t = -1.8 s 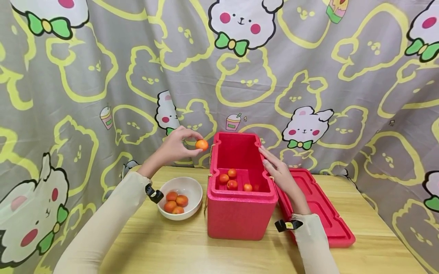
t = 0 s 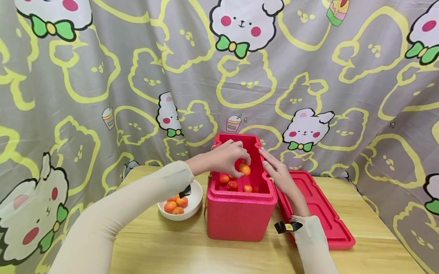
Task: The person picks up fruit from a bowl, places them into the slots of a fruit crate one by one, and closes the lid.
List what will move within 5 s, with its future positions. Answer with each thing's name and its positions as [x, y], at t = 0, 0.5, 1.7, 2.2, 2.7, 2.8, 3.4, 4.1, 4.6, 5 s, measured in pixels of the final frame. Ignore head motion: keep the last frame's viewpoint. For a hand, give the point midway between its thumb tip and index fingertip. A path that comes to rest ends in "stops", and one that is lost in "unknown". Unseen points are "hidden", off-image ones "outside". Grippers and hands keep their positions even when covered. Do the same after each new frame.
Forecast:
small orange fruit: [245, 169] [234, 187] stops
small orange fruit: [182, 202] [182, 202] [182, 202] [182, 202] [182, 202] [182, 202] [187, 198] [189, 190] [191, 178] [193, 164]
left hand: [246, 172] [244, 168] [205, 160] [194, 178] [188, 195] [187, 197] [186, 201] [189, 192] [190, 180] [193, 167]

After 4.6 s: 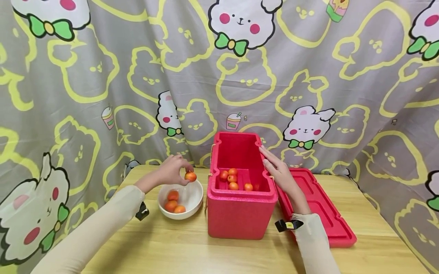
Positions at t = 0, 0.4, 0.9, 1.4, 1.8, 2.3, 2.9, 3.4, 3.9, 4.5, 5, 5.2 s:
small orange fruit: [191, 177] [193, 163] [205, 144] [218, 140] [231, 147] [242, 156] [243, 161] [246, 168] stops
left hand: [190, 179] [192, 166] [205, 147] [218, 142] [231, 148] [242, 158] [243, 162] [243, 160] [230, 151] [195, 159] [180, 181] [179, 186]

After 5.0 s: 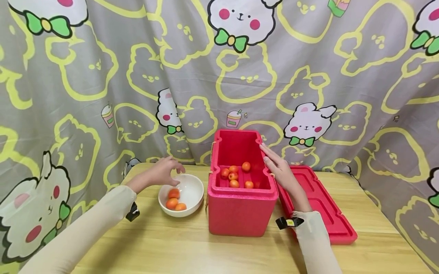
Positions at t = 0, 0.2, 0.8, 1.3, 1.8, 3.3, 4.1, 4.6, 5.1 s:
small orange fruit: [174, 194] [174, 194] [175, 193] [180, 192] [184, 191] [188, 179] [197, 142] [218, 139] [235, 148]
left hand: [181, 179] [180, 184] [178, 190] [181, 193] [184, 193] [188, 180] [197, 145] [218, 140] [236, 149]

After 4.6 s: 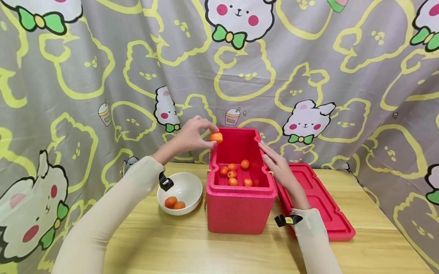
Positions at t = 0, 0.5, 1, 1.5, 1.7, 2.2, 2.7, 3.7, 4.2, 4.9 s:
small orange fruit: [216, 137] [233, 146] [241, 155] [239, 181] hidden hidden hidden hidden hidden hidden
left hand: [217, 138] [234, 147] [242, 157] [242, 158] [242, 158] [229, 153] [203, 163] [183, 200] stops

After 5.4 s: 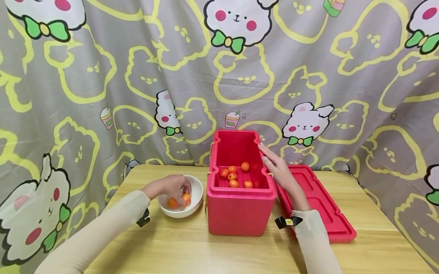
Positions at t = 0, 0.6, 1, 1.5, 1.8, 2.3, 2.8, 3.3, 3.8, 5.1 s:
small orange fruit: [186, 199] [190, 191] [193, 180] [194, 166] [198, 151] [209, 142] [224, 146] [234, 153] [238, 157] hidden
left hand: [185, 201] [189, 194] [192, 183] [194, 167] [198, 153] [210, 144] [225, 148] [235, 154] [239, 160] [216, 150]

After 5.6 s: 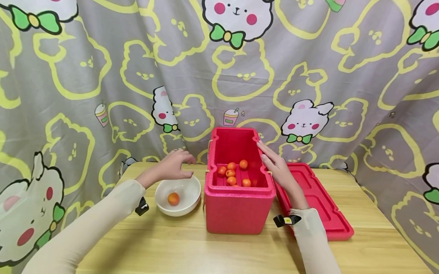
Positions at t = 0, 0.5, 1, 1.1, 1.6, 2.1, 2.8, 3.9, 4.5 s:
small orange fruit: [174, 199] [174, 199] [174, 196] [175, 196] [183, 174] [200, 140] [235, 147] hidden hidden
left hand: [193, 170] [182, 191] [174, 198] [174, 199] [184, 176] [203, 142] [238, 148] [238, 144] [279, 137]
right hand: [261, 150] [261, 150] [261, 150] [261, 151] [260, 150] [261, 150] [261, 151] [262, 149] [286, 138]

